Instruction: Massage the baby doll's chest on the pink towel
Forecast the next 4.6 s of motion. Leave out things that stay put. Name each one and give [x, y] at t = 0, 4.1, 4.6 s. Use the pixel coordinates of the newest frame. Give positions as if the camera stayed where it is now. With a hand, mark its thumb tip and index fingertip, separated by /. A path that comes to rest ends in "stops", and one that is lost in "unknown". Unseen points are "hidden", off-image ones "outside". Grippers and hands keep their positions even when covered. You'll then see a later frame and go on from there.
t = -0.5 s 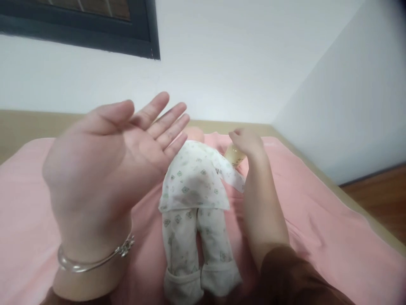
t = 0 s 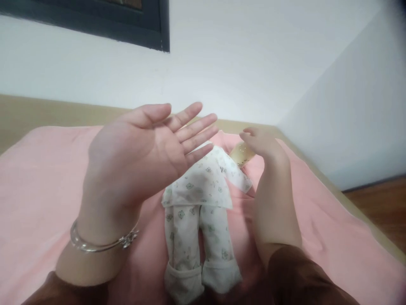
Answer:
left hand: [169, 114]/[191, 104] [211, 147]/[225, 130] [186, 147]/[193, 144]

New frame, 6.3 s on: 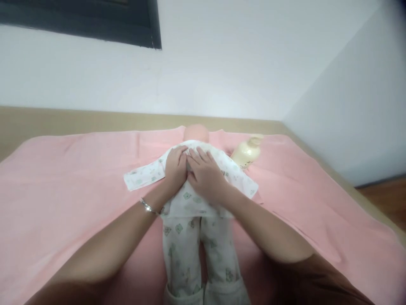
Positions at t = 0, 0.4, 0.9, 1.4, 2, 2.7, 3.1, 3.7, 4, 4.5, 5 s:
left hand: [183, 154]/[189, 149] [193, 160]/[190, 148] [191, 156]/[190, 148] [190, 159]/[192, 155] [193, 159]/[191, 147] [192, 157]/[191, 148] [191, 156]/[193, 148] [190, 153]/[190, 146] [194, 160]/[192, 147] [188, 152]/[189, 146] [191, 158]/[191, 147]
right hand: [190, 170]/[186, 154] [199, 155]/[202, 142] [199, 157]/[203, 145] [200, 164]/[199, 153] [200, 154]/[206, 141] [201, 155]/[203, 149] [200, 158]/[204, 148] [201, 152]/[204, 146] [200, 153]/[203, 147] [197, 162]/[199, 150] [200, 156]/[205, 146]

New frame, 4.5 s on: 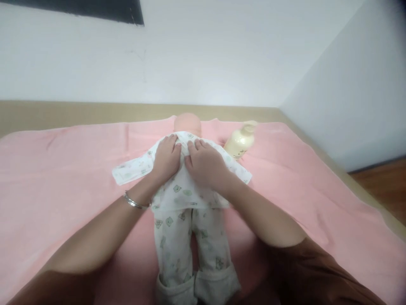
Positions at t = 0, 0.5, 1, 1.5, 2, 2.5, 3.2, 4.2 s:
left hand: [178, 144]/[180, 138] [181, 150]/[181, 138] [177, 145]/[180, 141] [183, 150]/[183, 142] [181, 150]/[185, 148] [186, 155]/[187, 145] [179, 145]/[180, 139] [179, 145]/[182, 148]
right hand: [187, 155]/[189, 142] [190, 148]/[196, 137] [189, 147]/[190, 143] [190, 147]/[194, 135] [189, 152]/[190, 139] [192, 144]/[199, 137] [187, 152]/[192, 137] [185, 159]/[188, 144]

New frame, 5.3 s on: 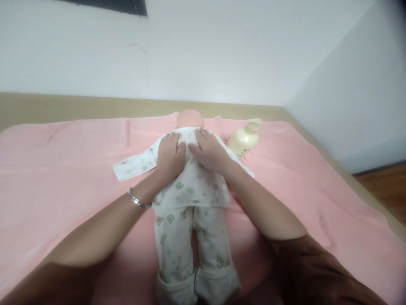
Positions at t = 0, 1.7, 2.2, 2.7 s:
left hand: [182, 143]/[183, 137] [180, 142]/[185, 140] [180, 144]/[182, 136] [186, 144]/[177, 124]
right hand: [192, 143]/[194, 133] [187, 149]/[181, 137] [229, 114]/[222, 94] [236, 106]/[235, 126]

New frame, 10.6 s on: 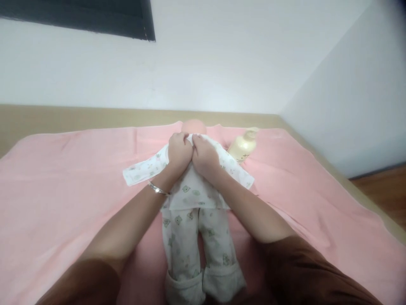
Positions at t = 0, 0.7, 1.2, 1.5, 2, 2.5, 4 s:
left hand: [185, 141]/[190, 137] [183, 150]/[188, 143] [183, 150]/[188, 143] [183, 151]/[188, 144] [183, 150]/[188, 143] [185, 148]/[190, 144] [196, 160]/[194, 145]
right hand: [196, 144]/[189, 142] [197, 153]/[201, 140] [194, 156]/[191, 142] [192, 162]/[191, 147] [195, 155]/[194, 142] [191, 159]/[186, 145] [200, 148]/[202, 137]

